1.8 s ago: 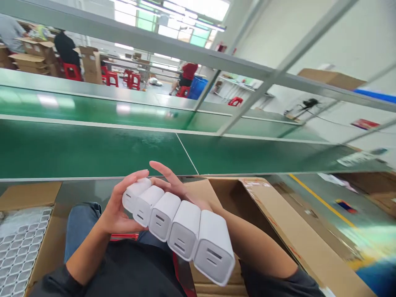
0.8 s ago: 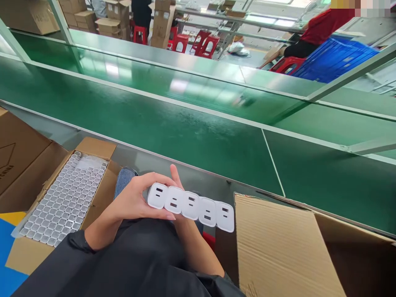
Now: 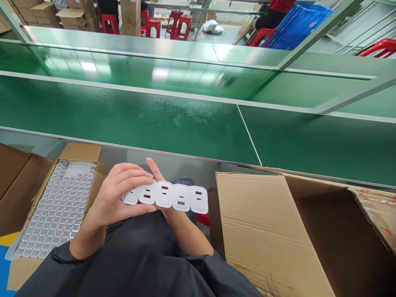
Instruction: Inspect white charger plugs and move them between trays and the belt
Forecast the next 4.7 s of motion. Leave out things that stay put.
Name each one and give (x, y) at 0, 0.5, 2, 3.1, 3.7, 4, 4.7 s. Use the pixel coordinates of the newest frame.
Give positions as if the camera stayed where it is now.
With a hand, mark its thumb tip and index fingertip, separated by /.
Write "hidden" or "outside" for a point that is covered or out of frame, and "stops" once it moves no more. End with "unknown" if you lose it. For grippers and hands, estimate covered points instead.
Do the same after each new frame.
row of white charger plugs: (165, 195) (163, 191) (151, 191) (63, 174) stops
left hand: (156, 206)/(154, 183) (149, 196)/(155, 199) (156, 204)/(163, 210) (111, 198)/(105, 192) (108, 198)/(103, 195) stops
right hand: (152, 182)/(142, 160) (159, 180)/(142, 158) (141, 185)/(136, 162) (63, 177)/(63, 164) (62, 180)/(62, 167) stops

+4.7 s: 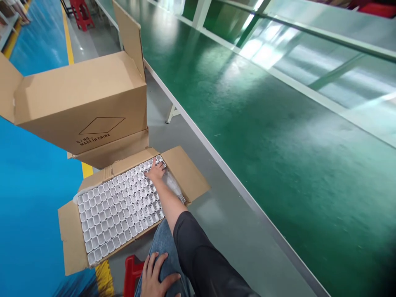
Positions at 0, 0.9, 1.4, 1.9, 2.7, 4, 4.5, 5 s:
right hand: (145, 173)/(157, 158) (153, 178)/(155, 174) outside unknown

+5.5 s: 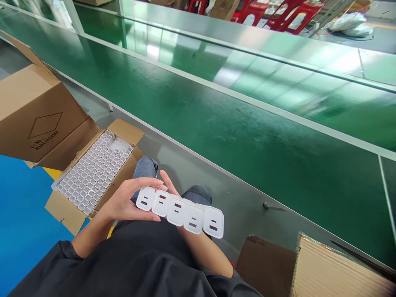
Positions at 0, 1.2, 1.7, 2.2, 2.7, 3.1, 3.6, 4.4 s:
row of white charger plugs: (178, 211) (173, 202) (169, 205) (152, 189) (121, 149) (113, 144) stops
left hand: (160, 224)/(162, 185) (162, 201)/(172, 189) (176, 221)/(180, 202) (144, 197)/(147, 188) (143, 195)/(144, 188) (135, 194)/(138, 187) stops
right hand: (172, 203)/(159, 174) (167, 196)/(156, 170) unknown

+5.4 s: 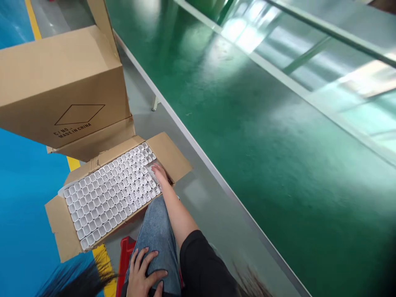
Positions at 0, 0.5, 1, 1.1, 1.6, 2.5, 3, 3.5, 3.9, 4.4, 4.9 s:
right hand: (149, 167)/(151, 165) outside unknown

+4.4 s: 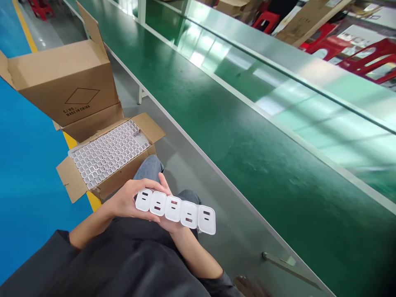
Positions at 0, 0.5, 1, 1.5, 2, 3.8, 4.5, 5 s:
row of white charger plugs: (173, 210) (199, 226) (202, 226) (197, 215) (195, 212) (191, 215) (182, 211) (150, 194)
left hand: (160, 223)/(163, 191) (176, 238)/(184, 194) (168, 215)/(189, 192) (187, 226)/(192, 201) (184, 221)/(188, 201) (194, 226)/(206, 214) (173, 219)/(187, 210) (146, 199)/(145, 184)
right hand: (166, 194)/(158, 174) (182, 196)/(168, 176) (189, 203)/(178, 174) (196, 201)/(176, 175) (206, 204)/(179, 176) unknown

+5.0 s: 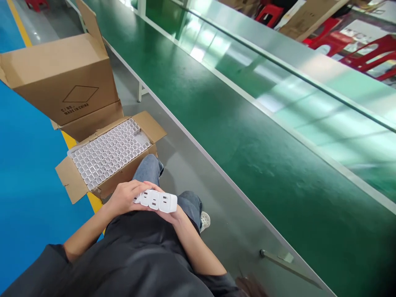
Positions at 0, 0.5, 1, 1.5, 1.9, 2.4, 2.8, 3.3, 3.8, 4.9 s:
row of white charger plugs: (155, 200) (143, 181) (145, 138) (139, 135) (138, 133) hidden hidden hidden hidden hidden
pair of white charger plugs: hidden hidden (138, 176) (136, 173) (135, 172) (129, 148) (131, 154) (147, 140) (149, 142) (149, 138)
left hand: (151, 205)/(150, 189) (139, 187)/(140, 173) (142, 176)/(140, 167) (140, 174)/(138, 167) (139, 172)/(137, 167) unknown
right hand: (154, 194)/(146, 182) (142, 181)/(140, 173) (145, 140)/(146, 132) (140, 135)/(140, 129) (137, 134)/(138, 128) (136, 145)/(134, 140) (133, 152)/(131, 151) (147, 138)/(148, 140) (150, 139)/(152, 143) (151, 137)/(151, 135)

